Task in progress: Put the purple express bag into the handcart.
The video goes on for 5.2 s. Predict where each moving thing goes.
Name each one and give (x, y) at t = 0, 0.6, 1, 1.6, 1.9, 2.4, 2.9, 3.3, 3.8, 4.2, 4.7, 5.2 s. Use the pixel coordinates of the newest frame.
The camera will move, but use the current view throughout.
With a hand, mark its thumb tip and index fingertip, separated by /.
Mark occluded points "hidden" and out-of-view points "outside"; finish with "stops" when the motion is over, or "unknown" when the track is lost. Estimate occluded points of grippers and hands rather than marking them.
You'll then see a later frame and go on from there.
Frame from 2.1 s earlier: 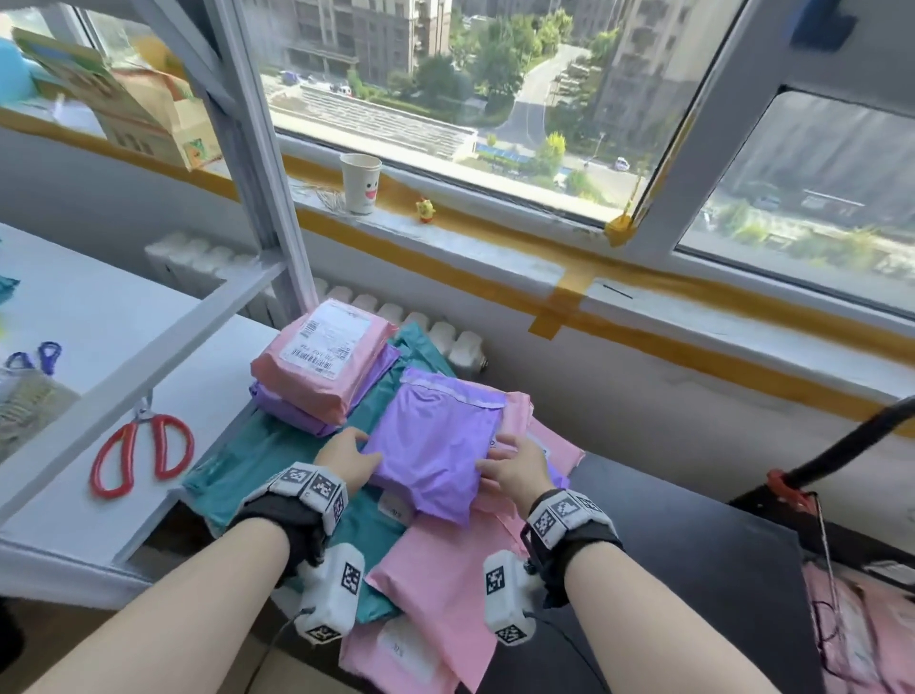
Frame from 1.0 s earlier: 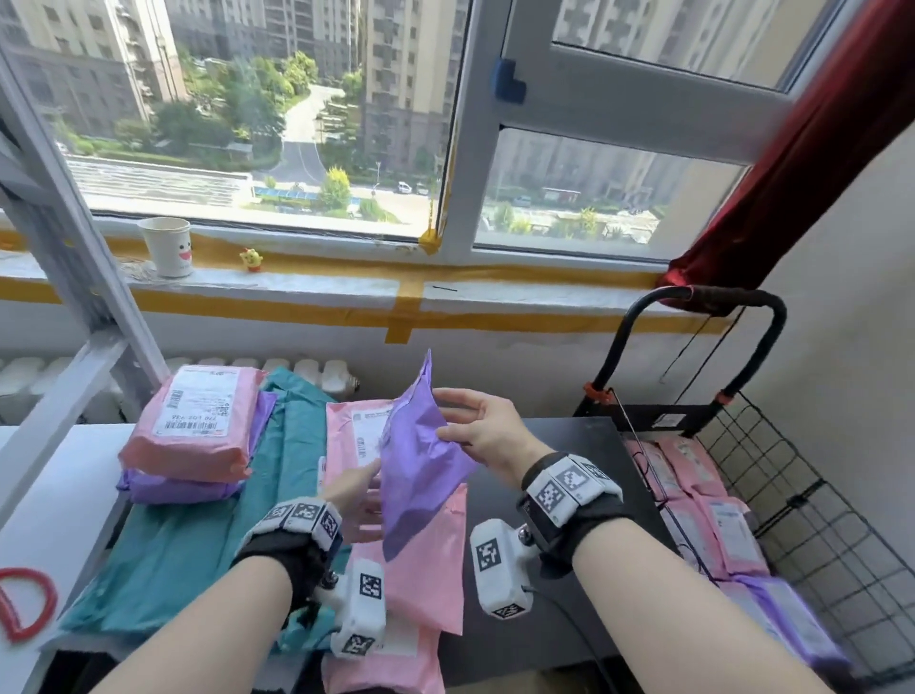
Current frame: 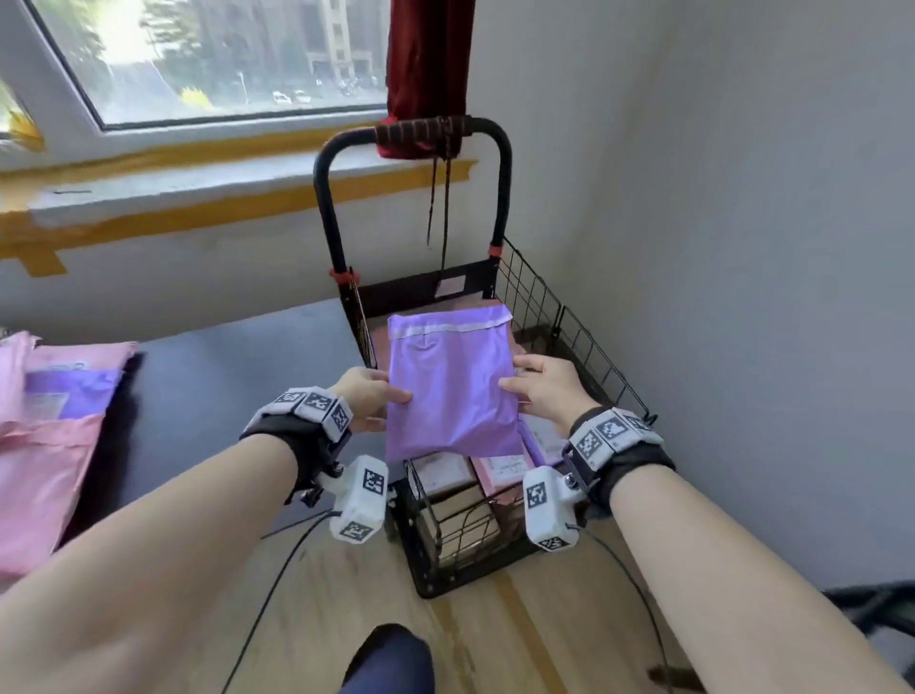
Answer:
plain purple express bag: (452, 382) (485, 408) (458, 462) (444, 509) (446, 514) (440, 494) (446, 521) (461, 497) (442, 497) stops
left hand: (409, 400)/(412, 392) (463, 387)/(461, 374) (441, 430)/(427, 433) (421, 466)/(407, 474) (426, 468)/(401, 470) (456, 453)/(444, 424) (468, 465)/(471, 456) (453, 430)/(454, 427) (358, 383)/(361, 375) (19, 508)/(48, 478) outside outside
right hand: (501, 385)/(505, 366) (533, 382)/(529, 371) (508, 414)/(504, 400) (490, 456)/(455, 444) (510, 468)/(465, 438) (512, 468)/(465, 426) (518, 462)/(468, 437) (505, 427)/(476, 411) (409, 368)/(402, 360) (166, 443)/(173, 420) (22, 426)/(46, 401) (31, 416)/(49, 394)

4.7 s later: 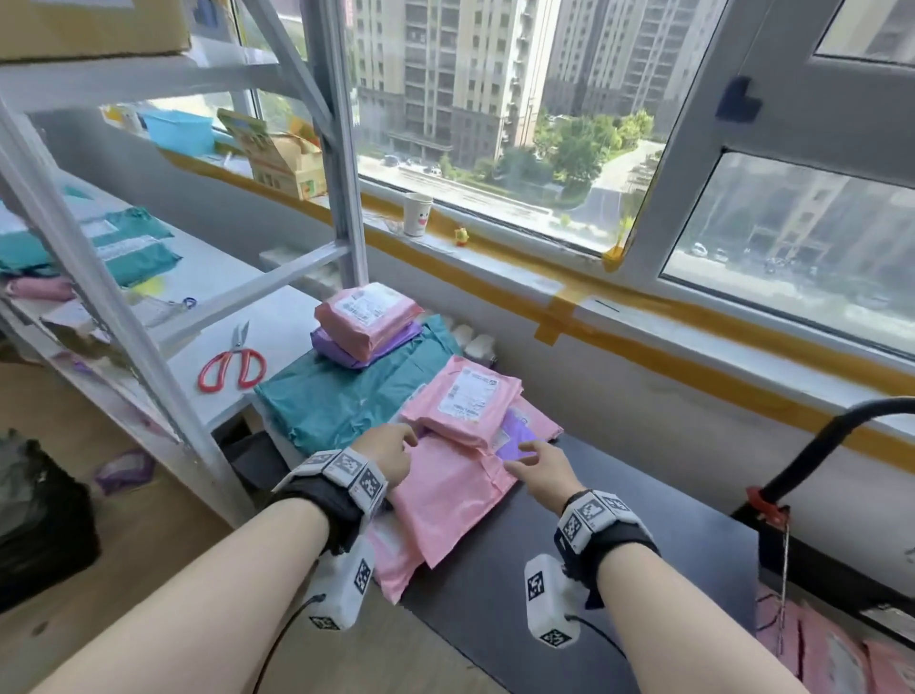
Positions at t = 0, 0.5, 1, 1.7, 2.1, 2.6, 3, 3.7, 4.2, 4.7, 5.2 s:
pink express bag with label: (463, 399) (467, 399) (483, 401) (710, 636) outside outside outside outside stops
left hand: (400, 451)/(416, 441) (420, 416)/(429, 403) (426, 408)/(433, 392) (636, 619)/(642, 581) outside outside outside outside outside outside (431, 613)/(446, 586)
right hand: (502, 464)/(517, 450) (487, 439)/(499, 427) (491, 444)/(515, 425) outside outside outside outside outside outside outside (561, 680)/(557, 657)

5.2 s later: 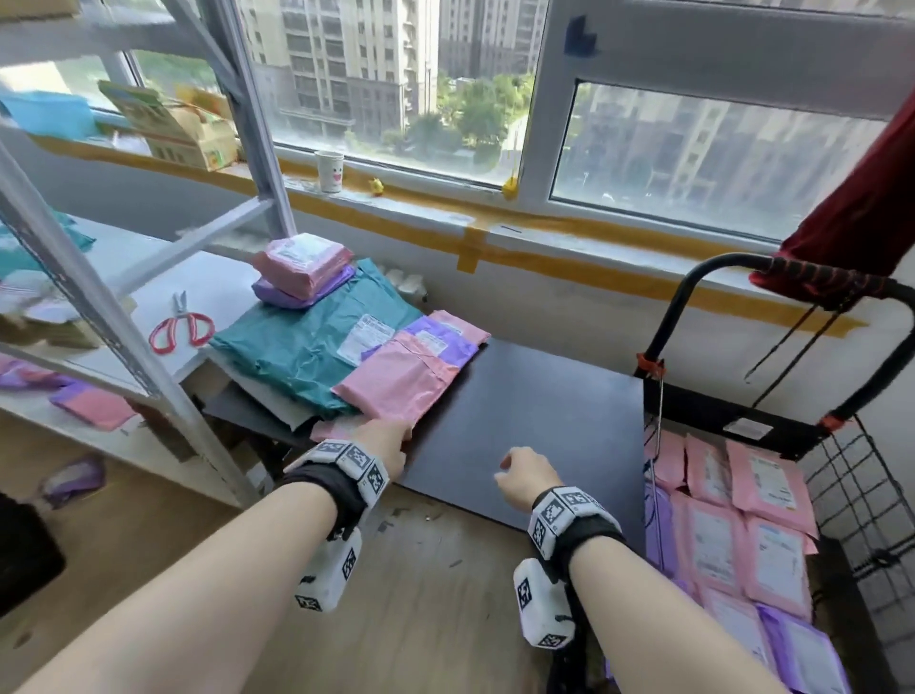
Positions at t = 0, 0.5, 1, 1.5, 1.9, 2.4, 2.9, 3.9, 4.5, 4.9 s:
plain pink express bag: (396, 381) (396, 381) (410, 406) (469, 417) (652, 480) (829, 548) (780, 532) (772, 548) stops
left hand: (400, 447)/(409, 434) (361, 384)/(364, 368) (363, 385)/(366, 378) (423, 400)/(427, 392) (600, 462)/(606, 462) (781, 549)/(797, 551) (753, 526)/(742, 519) (759, 519)/(756, 520) (679, 507)/(673, 496) (459, 464)/(467, 457)
right hand: (503, 473)/(500, 467) (415, 416)/(440, 406) (420, 422)/(431, 403) (482, 446)/(500, 425) (694, 534)/(713, 518) outside (844, 573)/(835, 554) (843, 555)/(833, 558) (761, 518)/(750, 525) (558, 462)/(555, 465)

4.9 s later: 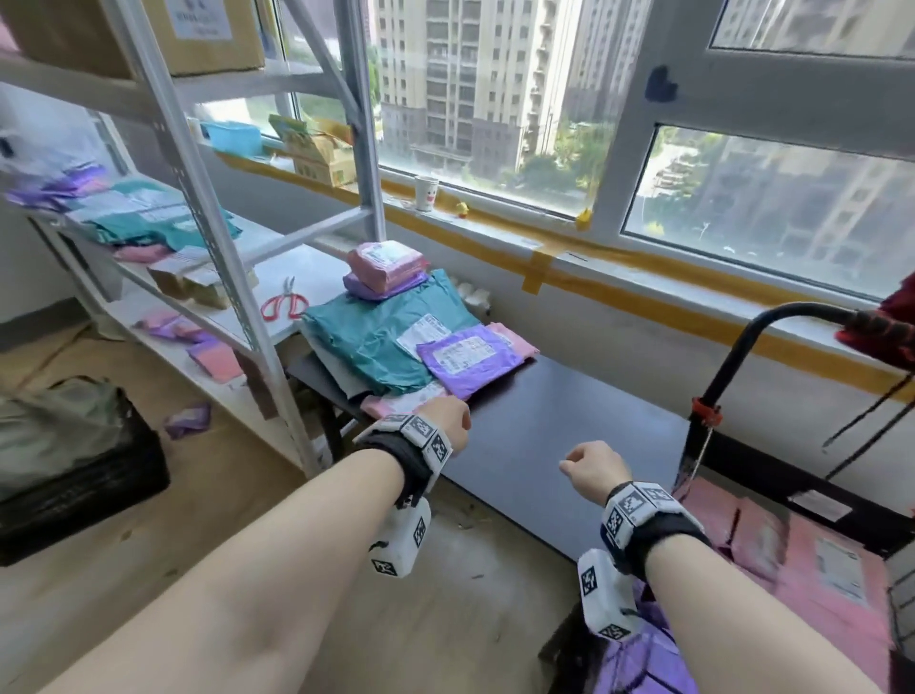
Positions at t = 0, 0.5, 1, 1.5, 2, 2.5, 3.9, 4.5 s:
purple express bag with label: (469, 358) (469, 358) (474, 370) (469, 378) (505, 380) (636, 468) (765, 526) (748, 529)
left hand: (463, 434)/(474, 433) (392, 361)/(402, 365) (431, 344)/(441, 342) (443, 355)/(445, 357) (462, 363)/(469, 347) (584, 435)/(601, 417) (723, 507)/(740, 501) (725, 523)/(720, 517)
right hand: (561, 461)/(560, 466) (476, 399)/(476, 404) (479, 384)/(495, 382) (484, 385)/(489, 373) (523, 403)/(536, 393) (662, 520)/(697, 500) (812, 566)/(812, 543) (794, 571)/(794, 562)

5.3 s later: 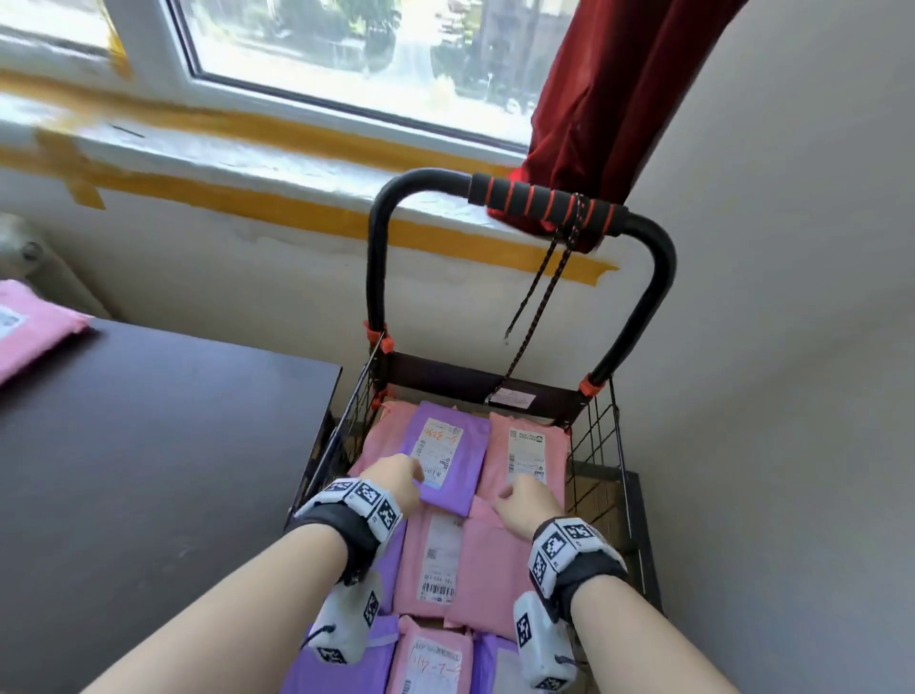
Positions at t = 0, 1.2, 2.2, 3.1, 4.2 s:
pink express bag with label: (29, 326) (29, 326) (29, 326) outside outside
left hand: (406, 487)/(418, 474) outside outside outside outside/(185, 651)
right hand: (495, 499)/(499, 503) outside outside/(41, 368) outside/(16, 344) outside

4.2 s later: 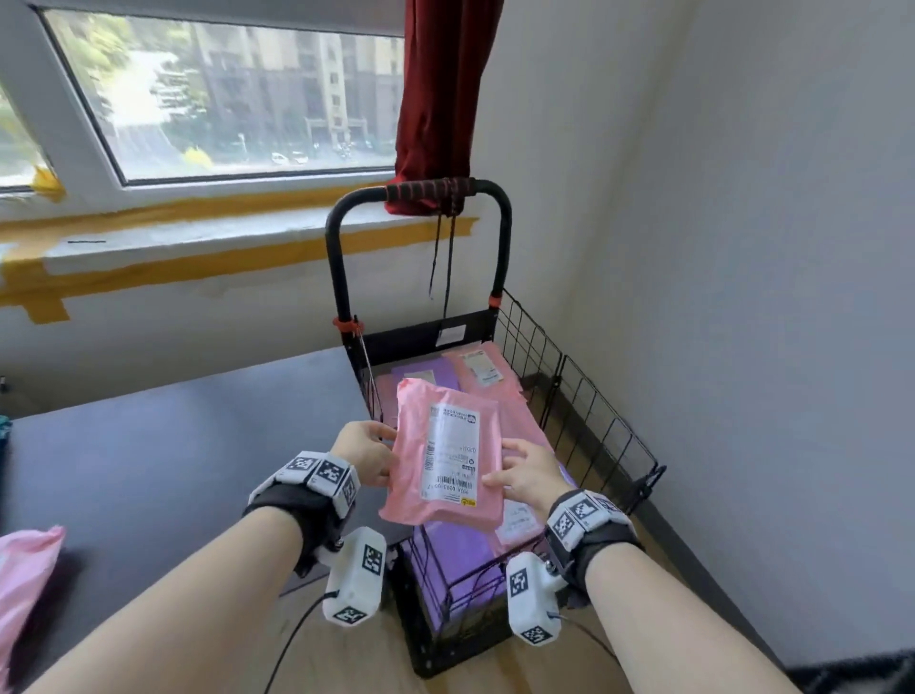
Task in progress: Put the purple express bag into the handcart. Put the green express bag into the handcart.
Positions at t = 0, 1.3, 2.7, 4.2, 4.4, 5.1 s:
pink express bag with label: (21, 580) (21, 580) (21, 580) outside outside outside
left hand: (396, 469)/(402, 446) (448, 464)/(423, 459) (342, 541)/(344, 533) outside outside outside
right hand: (486, 484)/(493, 449) (486, 454)/(470, 433) (425, 484)/(425, 482) outside/(23, 631) outside/(27, 668) outside

